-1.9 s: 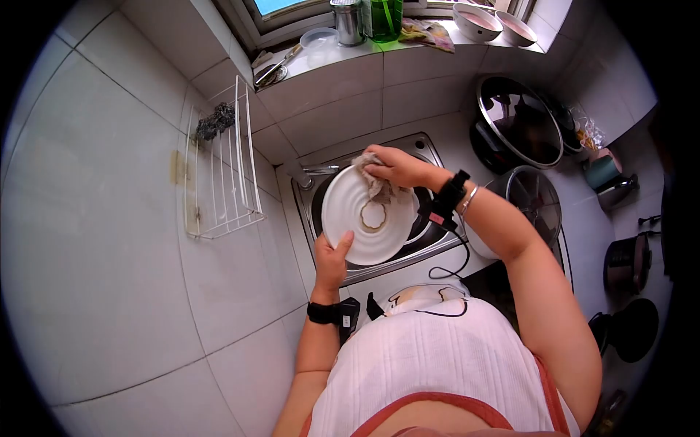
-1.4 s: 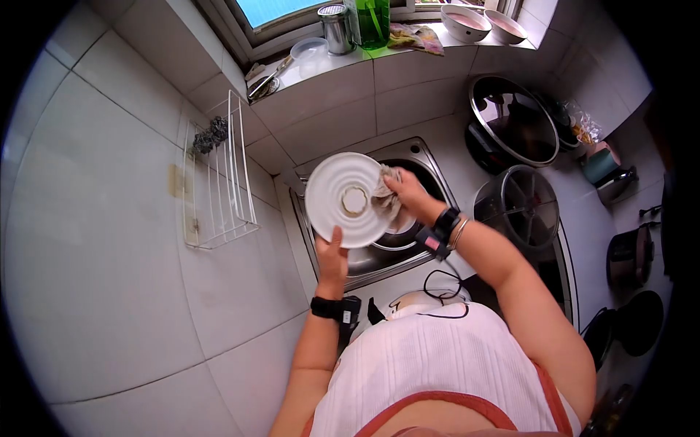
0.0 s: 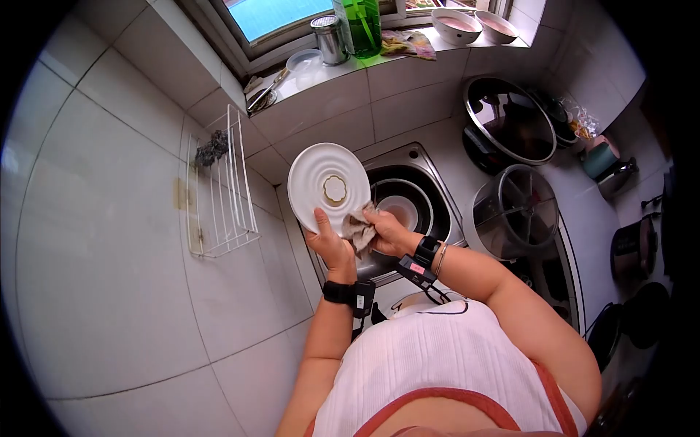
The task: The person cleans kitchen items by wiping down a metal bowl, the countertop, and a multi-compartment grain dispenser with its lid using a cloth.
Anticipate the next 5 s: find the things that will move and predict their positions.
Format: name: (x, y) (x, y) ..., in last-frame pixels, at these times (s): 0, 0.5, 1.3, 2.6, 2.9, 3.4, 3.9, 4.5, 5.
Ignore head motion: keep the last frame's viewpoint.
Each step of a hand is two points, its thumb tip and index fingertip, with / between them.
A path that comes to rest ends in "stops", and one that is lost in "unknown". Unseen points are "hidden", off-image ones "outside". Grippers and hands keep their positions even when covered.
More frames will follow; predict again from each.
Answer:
white round dispenser lid: (329, 190) (348, 204) (359, 219) (366, 234) (363, 225) (347, 216) (357, 232) (397, 192) (591, 205)
beige cleaning cloth: (360, 228) (399, 204) (390, 191) (346, 196) (354, 186) (380, 210) (382, 212) (520, 205) (592, 256)
left hand: (314, 209)/(312, 201) (317, 223)/(327, 213) (351, 256)/(341, 227) (363, 251)/(360, 230) (356, 252)/(349, 227) (349, 243)/(342, 223) (353, 256)/(344, 230) (404, 227)/(402, 200) (510, 171)/(499, 161)
right hand: (362, 210)/(354, 211) (380, 203)/(376, 196) (393, 200)/(389, 184) (355, 204)/(340, 198) (362, 191)/(350, 182) (382, 219)/(375, 210) (392, 223)/(383, 219) (521, 193)/(514, 199) (603, 231)/(594, 229)

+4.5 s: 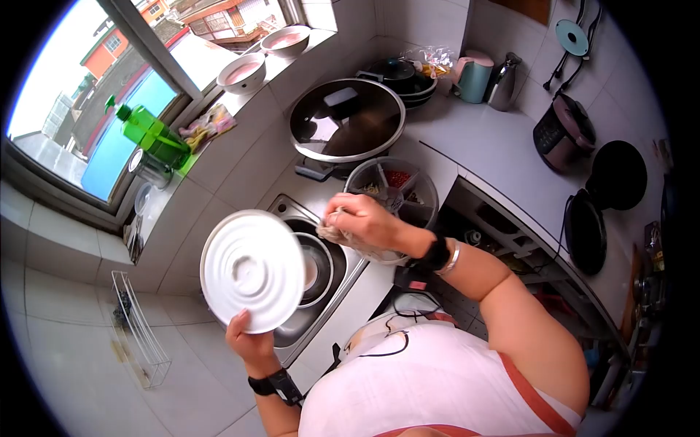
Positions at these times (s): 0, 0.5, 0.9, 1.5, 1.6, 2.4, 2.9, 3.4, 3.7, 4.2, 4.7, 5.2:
white round dispenser lid: (253, 271) (475, 138) (426, 159) (416, 156) stops
beige cleaning cloth: (339, 232) (503, 190) (452, 188) (440, 182) (437, 186) (416, 173) (404, 166) (430, 177) (423, 174) (409, 184) (399, 180) (414, 161)
clear multi-compartment grain dispenser: (392, 199) (392, 199) (392, 199) (388, 208) (387, 211) (391, 220) (391, 219) (392, 217) (391, 213) (390, 224) (390, 214) (395, 195)
left hand: (249, 312)/(244, 286) (326, 196)/(317, 190) (361, 229)/(329, 220) (342, 212)/(333, 208) (342, 210)/(336, 205) (344, 208)/(337, 205) (342, 210)/(335, 205) (345, 217)/(333, 214) (350, 218)/(336, 214) (350, 217)/(338, 212) (347, 204)/(339, 199) (353, 195)/(345, 189)
right hand: (330, 222)/(331, 229) (502, 157)/(491, 161) (447, 167)/(446, 178) (440, 167)/(433, 169) (434, 173)/(428, 173) (423, 176)/(416, 176) (413, 164)/(402, 165) (436, 169)/(424, 168) (425, 168)/(413, 167) (415, 181)/(405, 182) (405, 178)/(396, 181) (419, 170)/(410, 155)

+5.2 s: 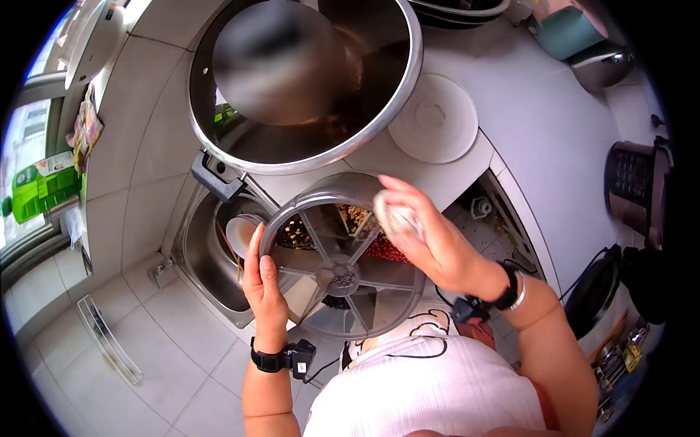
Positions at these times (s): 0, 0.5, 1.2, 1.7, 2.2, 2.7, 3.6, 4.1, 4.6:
beige cleaning cloth: (396, 216) (309, 195) (316, 196) (347, 194) (404, 237) (321, 203) (424, 243) (383, 195) (409, 209)
left hand: (267, 255)/(262, 227) (271, 254)/(265, 226) (271, 256)/(264, 227) (290, 279)/(266, 255) (277, 248)/(270, 222) (283, 269)/(265, 237) (289, 272)/(277, 225) (279, 258)/(261, 229) (281, 260)/(269, 235)
right hand: (400, 241)/(394, 199) (322, 209)/(323, 186) (330, 209)/(336, 190) (362, 210)/(354, 185) (402, 250)/(404, 216) (344, 224)/(331, 200) (419, 258)/(426, 218) (393, 220)/(384, 182) (410, 238)/(412, 192)

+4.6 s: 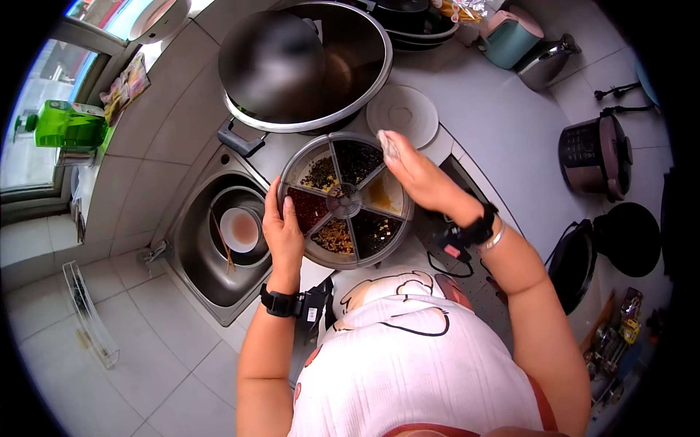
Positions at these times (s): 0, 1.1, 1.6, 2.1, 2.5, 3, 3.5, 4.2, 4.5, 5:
beige cleaning cloth: (387, 145) (385, 158) (390, 178) (387, 179) (386, 179) (396, 173) (373, 163) (359, 148) (335, 137) (364, 152)
clear multi-compartment grain dispenser: (345, 201) (336, 217) (330, 222) (334, 224) (334, 224) (340, 217) (336, 221) (335, 218) (337, 202) (335, 200)
large wok with glass lid: (306, 67) (306, 67) (306, 67) (313, 62) (329, 65) stops
left hand: (288, 197)/(280, 178) (293, 184)/(291, 166) (266, 177)/(264, 168) (234, 133)/(239, 141) (229, 147)/(228, 150) (279, 235)/(279, 216) (270, 229)/(282, 221) (299, 228)/(270, 230) (310, 202)/(265, 208) (311, 196)/(265, 196)
right hand: (390, 165)/(388, 136) (398, 171)/(381, 154) (386, 174)/(379, 163) (386, 178)/(378, 164) (384, 178)/(377, 166) (405, 168)/(391, 158) (378, 165)/(364, 160) (374, 165)/(357, 152) (364, 148)/(341, 141) (378, 160)/(358, 146)

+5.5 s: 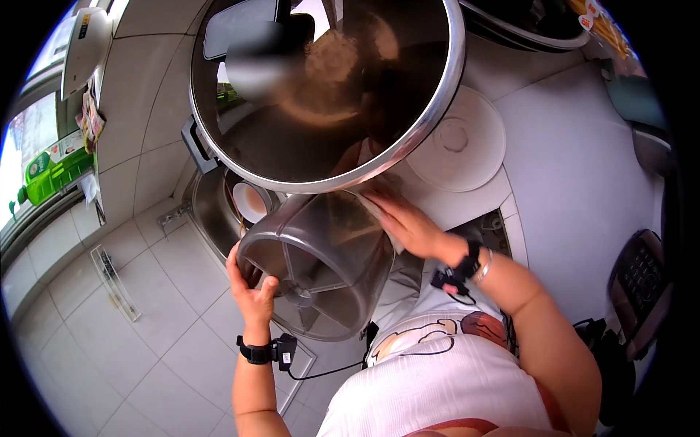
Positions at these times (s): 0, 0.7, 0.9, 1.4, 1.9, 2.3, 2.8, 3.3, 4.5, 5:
beige cleaning cloth: (377, 213) (412, 209) (408, 198) (360, 188) (351, 193) (378, 219) (356, 199) (337, 207) (340, 220) (340, 228)
clear multi-compartment grain dispenser: (316, 263) (318, 261) (319, 262) (320, 260) (319, 261) (323, 263) (328, 265) (330, 273) (308, 264) (311, 266)
left hand: (278, 280)/(239, 243) (267, 295)/(219, 273) (285, 304)/(239, 290) (287, 294)/(243, 281) (285, 291)/(244, 276) (295, 291)/(237, 256) (296, 292)/(240, 254) (300, 289)/(246, 239) (279, 282)/(231, 261) (306, 301)/(240, 284)
right hand: (381, 217)/(367, 195) (419, 223)/(411, 197) (413, 213)/(408, 201) (361, 195)/(348, 176) (351, 194)/(336, 181) (383, 230)/(366, 201) (365, 231)/(346, 201) (347, 239)/(329, 211) (358, 248)/(334, 212) (358, 292)/(331, 271)

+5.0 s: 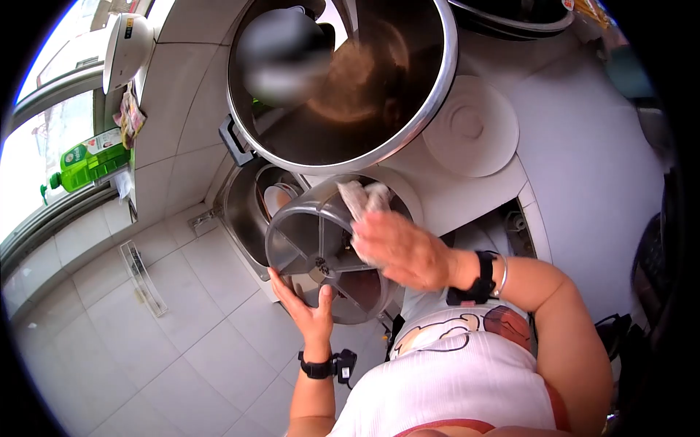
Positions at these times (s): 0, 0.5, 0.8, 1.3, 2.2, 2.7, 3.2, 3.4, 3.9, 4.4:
beige cleaning cloth: (365, 204) (369, 226) (382, 210) (379, 210) (403, 181) (430, 215) (397, 184) (412, 192) (411, 236) (416, 217)
clear multi-compartment grain dispenser: (339, 247) (342, 258) (341, 257) (340, 257) (355, 247) (357, 243) (350, 248) (346, 248) (335, 250) (350, 257)
left hand: (333, 285)/(270, 270) (310, 282)/(257, 261) (305, 281)/(268, 268) (331, 282)/(271, 261) (323, 278)/(283, 252) (325, 277)/(275, 256) (319, 279)/(276, 255) (315, 277)/(269, 260) (312, 273)/(263, 257) (320, 277)/(274, 240)
right hand: (382, 268)/(357, 242) (393, 282)/(364, 257) (393, 235)/(371, 206) (392, 239)/(369, 212) (409, 208)/(397, 186) (427, 237)/(420, 208) (405, 207)/(392, 186) (414, 213)/(403, 190) (414, 225)/(401, 197) (420, 227)/(403, 204)

